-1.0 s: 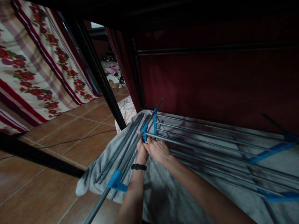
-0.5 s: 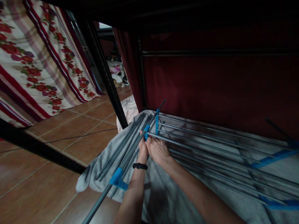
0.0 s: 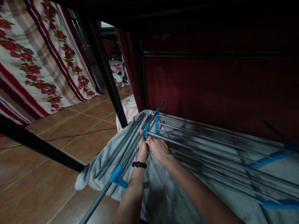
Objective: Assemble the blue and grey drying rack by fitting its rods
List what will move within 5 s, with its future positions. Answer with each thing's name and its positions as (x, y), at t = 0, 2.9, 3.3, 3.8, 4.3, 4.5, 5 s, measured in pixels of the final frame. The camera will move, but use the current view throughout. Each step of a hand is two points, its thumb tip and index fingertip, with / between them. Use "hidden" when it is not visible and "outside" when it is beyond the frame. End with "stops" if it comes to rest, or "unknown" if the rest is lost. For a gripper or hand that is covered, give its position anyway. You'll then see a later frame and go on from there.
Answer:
left hand: (144, 129)/(146, 133) (148, 140)/(148, 137) (148, 141)/(148, 136) (149, 145)/(145, 136) stops

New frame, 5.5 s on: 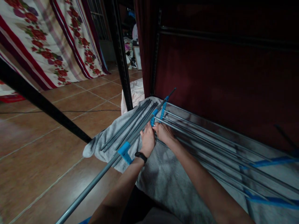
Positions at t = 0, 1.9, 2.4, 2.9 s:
blue and grey drying rack: (199, 143) (213, 147) (209, 147) (213, 149)
right hand: (154, 127)/(154, 127) (203, 154)/(204, 154) (203, 154)/(205, 154) (208, 157)/(208, 150)

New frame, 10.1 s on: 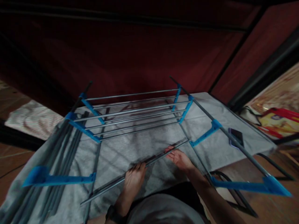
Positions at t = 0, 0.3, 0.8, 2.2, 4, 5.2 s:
grey metal rod: (143, 167) (144, 163) (144, 165) (155, 161) stops
left hand: (144, 168)/(145, 168) (139, 167)/(141, 166) (137, 172)/(141, 167) (140, 172)/(144, 168) (96, 180)/(96, 178) (94, 186)/(93, 180)
right hand: (173, 150)/(170, 150) (173, 150)/(172, 150) (176, 152)/(174, 151) (173, 157)/(172, 155) (148, 171)/(148, 169) (141, 165)/(142, 164)

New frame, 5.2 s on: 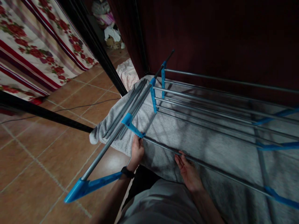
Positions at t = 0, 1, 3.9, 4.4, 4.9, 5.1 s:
blue and grey drying rack: (201, 114) (201, 114) (206, 117) (201, 110) (208, 112) (207, 113)
left hand: (142, 139)/(142, 134) (142, 140)/(143, 136) (144, 136)/(145, 135) (146, 133)/(143, 130) (171, 146)/(173, 139) (196, 158)/(197, 152)

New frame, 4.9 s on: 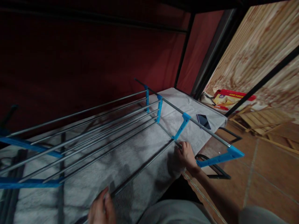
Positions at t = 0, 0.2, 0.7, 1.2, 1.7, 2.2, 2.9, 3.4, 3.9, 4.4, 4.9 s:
grey metal rod: (135, 175) (137, 173) (141, 170) (150, 157) (150, 157) (150, 157) (150, 157) (137, 175) (135, 180) (134, 178) (132, 178)
left hand: (109, 198)/(108, 188) (137, 174)/(137, 167) (148, 165)/(151, 161) (158, 131)/(161, 127) (155, 125)/(155, 122) (155, 124)/(156, 122) (152, 131)/(154, 125) (130, 186)/(130, 179) (126, 191)/(126, 190) (126, 191)/(126, 189) (115, 201)/(116, 195)
right hand: (179, 148)/(178, 145) (180, 147)/(179, 146) (180, 145)/(178, 146) (179, 145)/(177, 147) (179, 146)/(177, 146) (179, 145)/(177, 147) (178, 144)/(178, 147) (164, 156)/(165, 156) unknown

